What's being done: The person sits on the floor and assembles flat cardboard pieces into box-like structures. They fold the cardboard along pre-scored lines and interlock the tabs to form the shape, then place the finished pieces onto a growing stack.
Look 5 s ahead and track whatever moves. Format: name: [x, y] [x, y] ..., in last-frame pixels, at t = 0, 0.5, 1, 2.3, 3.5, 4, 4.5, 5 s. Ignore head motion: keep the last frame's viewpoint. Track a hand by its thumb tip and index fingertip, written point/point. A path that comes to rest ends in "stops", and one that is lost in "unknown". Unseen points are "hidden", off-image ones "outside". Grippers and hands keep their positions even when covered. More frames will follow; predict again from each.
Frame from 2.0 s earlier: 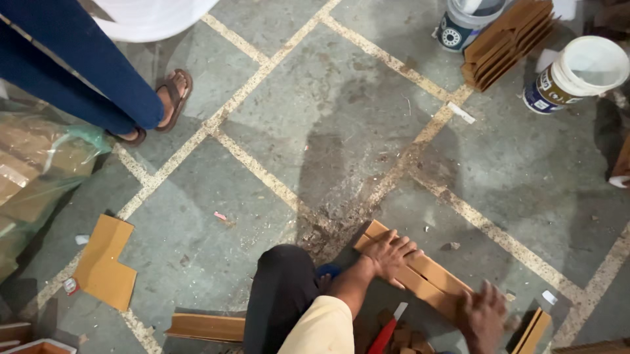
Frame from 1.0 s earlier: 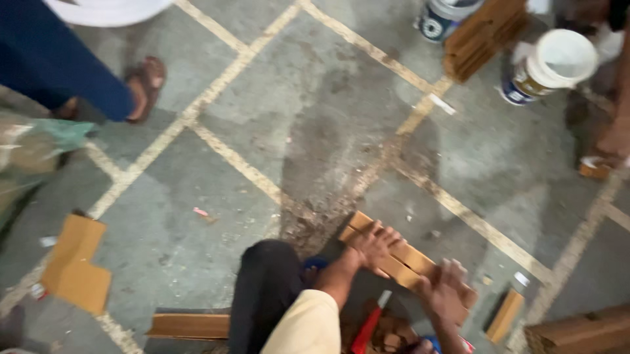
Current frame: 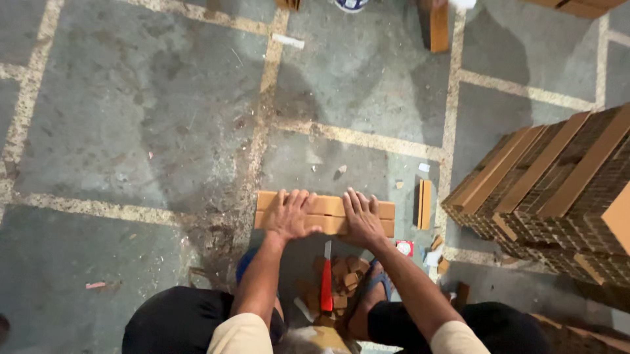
honeycomb cardboard block with edge strips: [325, 213] [326, 220] [320, 218] [328, 216] [335, 218] [329, 217] [334, 223] [333, 229]
left hand: [322, 231]/[311, 192] [328, 192]/[310, 190] [262, 199]/[260, 198] [280, 230]/[286, 195] [298, 200]/[286, 184] [334, 192]/[327, 177] [264, 184]/[249, 185] [243, 192]/[259, 202]
right hand: [342, 240]/[351, 194] [341, 240]/[344, 196] [343, 240]/[347, 200] [341, 237]/[346, 196] [382, 206]/[394, 194] [341, 194]/[348, 180] [392, 199]/[399, 194] [419, 205]/[404, 213]

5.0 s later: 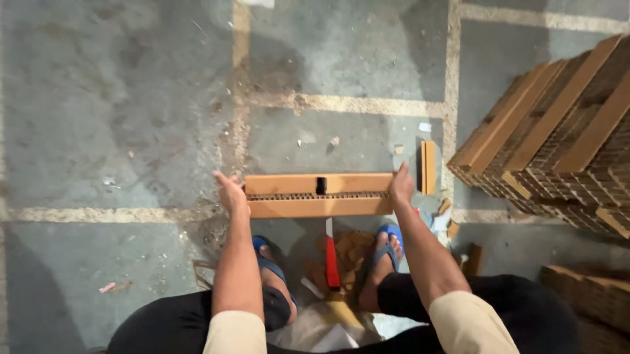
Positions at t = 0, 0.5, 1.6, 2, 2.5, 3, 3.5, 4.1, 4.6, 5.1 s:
honeycomb cardboard block with edge strips: [319, 195] [313, 175] [316, 185] [311, 179] [309, 179] [312, 180] [310, 185] stops
left hand: [219, 170]/[241, 177] [209, 176]/[230, 177] [296, 160]/[276, 151] [251, 160]/[243, 159] [302, 161]/[295, 162] [276, 160]/[256, 155] [221, 157]/[233, 167] [224, 181]/[228, 193] [301, 211]/[299, 165] [284, 186]/[265, 166]
right hand: [405, 159]/[392, 169] [412, 170]/[393, 170] [329, 167]/[341, 148] [367, 162]/[377, 151] [306, 167]/[313, 153] [355, 167]/[364, 155] [399, 169]/[385, 174] [387, 179]/[387, 181] [331, 209]/[335, 162] [343, 213]/[346, 163]

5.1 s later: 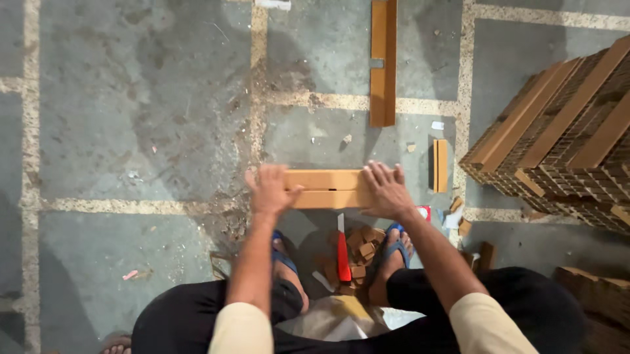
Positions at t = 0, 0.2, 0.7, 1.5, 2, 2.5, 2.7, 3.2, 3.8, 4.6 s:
honeycomb cardboard block with edge strips: [332, 189] [328, 190] [336, 203] outside outside outside outside hidden hidden hidden
notched honeycomb cardboard block: hidden hidden outside outside outside outside outside outside outside [334, 191]
left hand: [303, 187]/[284, 166] [272, 178]/[262, 167] [277, 146]/[276, 152] [411, 146]/[404, 144] [421, 153]/[415, 150] [472, 169]/[471, 160] [454, 220]/[458, 205] [383, 197]/[383, 209] [397, 187]/[399, 189] [310, 200]/[310, 183]
right hand: [361, 215]/[365, 165] [367, 211]/[373, 166] [364, 228]/[351, 181] outside outside outside outside outside outside [373, 222]/[352, 183]

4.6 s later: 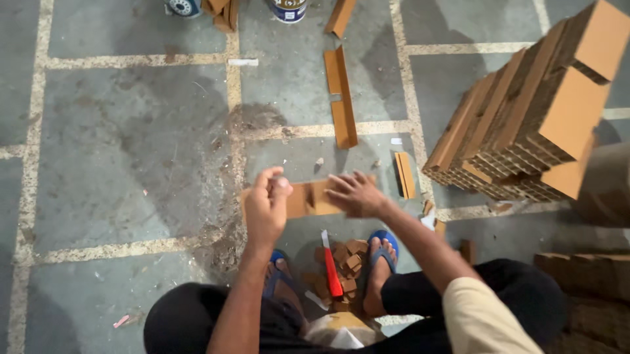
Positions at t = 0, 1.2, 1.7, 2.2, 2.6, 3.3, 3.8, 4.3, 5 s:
notched L-shaped cardboard edge strip: [341, 96] [347, 89] [306, 135] [300, 164] [299, 169] [376, 199] [341, 211] [336, 213] [339, 184]
left hand: [282, 182]/[282, 173] [308, 188]/[296, 174] [323, 171]/[321, 152] [337, 203]/[331, 179] [335, 190]/[330, 185] [355, 238]/[359, 191] [344, 216]/[338, 180] [345, 197]/[339, 179] [355, 203]/[354, 192]
right hand: [348, 221]/[325, 190] [343, 132]/[355, 136] [338, 205]/[344, 178] [342, 234]/[343, 204] [335, 218]/[338, 214] [367, 207]/[375, 167] [337, 230]/[336, 192] [335, 215]/[339, 209] [356, 204]/[361, 165]

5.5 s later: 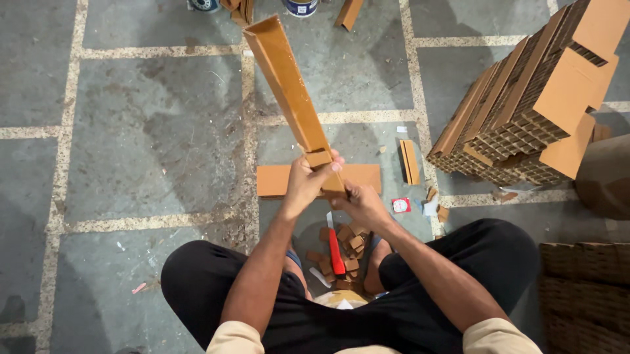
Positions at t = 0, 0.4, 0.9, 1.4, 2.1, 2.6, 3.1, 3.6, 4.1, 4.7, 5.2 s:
notched L-shaped cardboard edge strip: [314, 144] [334, 145] [328, 128] [321, 160] [317, 171] [318, 174] [320, 178] [322, 181] [320, 176] [317, 167] [318, 167]
left hand: [336, 165]/[335, 157] [335, 175]/[342, 154] [264, 145]/[252, 141] [310, 198]/[306, 155] [298, 198]/[305, 165] [308, 193]/[296, 166] [261, 175]/[256, 170] [263, 179]/[256, 173] [309, 207]/[313, 169] [308, 196]/[315, 166] [310, 199]/[317, 167]
right hand: [333, 203]/[332, 191] [359, 184]/[345, 176] [364, 167]/[369, 147] [344, 178]/[346, 149] [341, 189]/[335, 165] [344, 183]/[351, 160] [374, 174]/[382, 165] [374, 178]/[382, 168] [336, 193]/[331, 164] [332, 182]/[327, 156] [333, 188]/[328, 159]

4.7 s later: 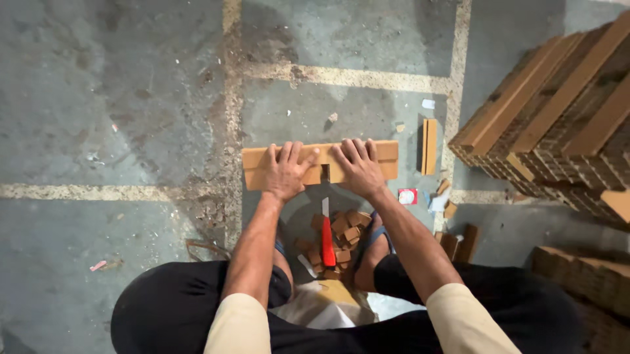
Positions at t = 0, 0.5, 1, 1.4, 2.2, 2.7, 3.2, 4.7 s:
left hand: [306, 185]/[318, 151] [307, 188]/[320, 154] [308, 177]/[316, 159] [300, 188]/[318, 161] [303, 194]/[319, 162] [305, 193]/[319, 161] [330, 137]/[313, 138] [304, 197]/[298, 154]
right hand: [337, 178]/[336, 147] [338, 184]/[337, 150] [317, 134]/[324, 119] [337, 142]/[347, 132] [356, 188]/[359, 149] [336, 188]/[333, 150] stops

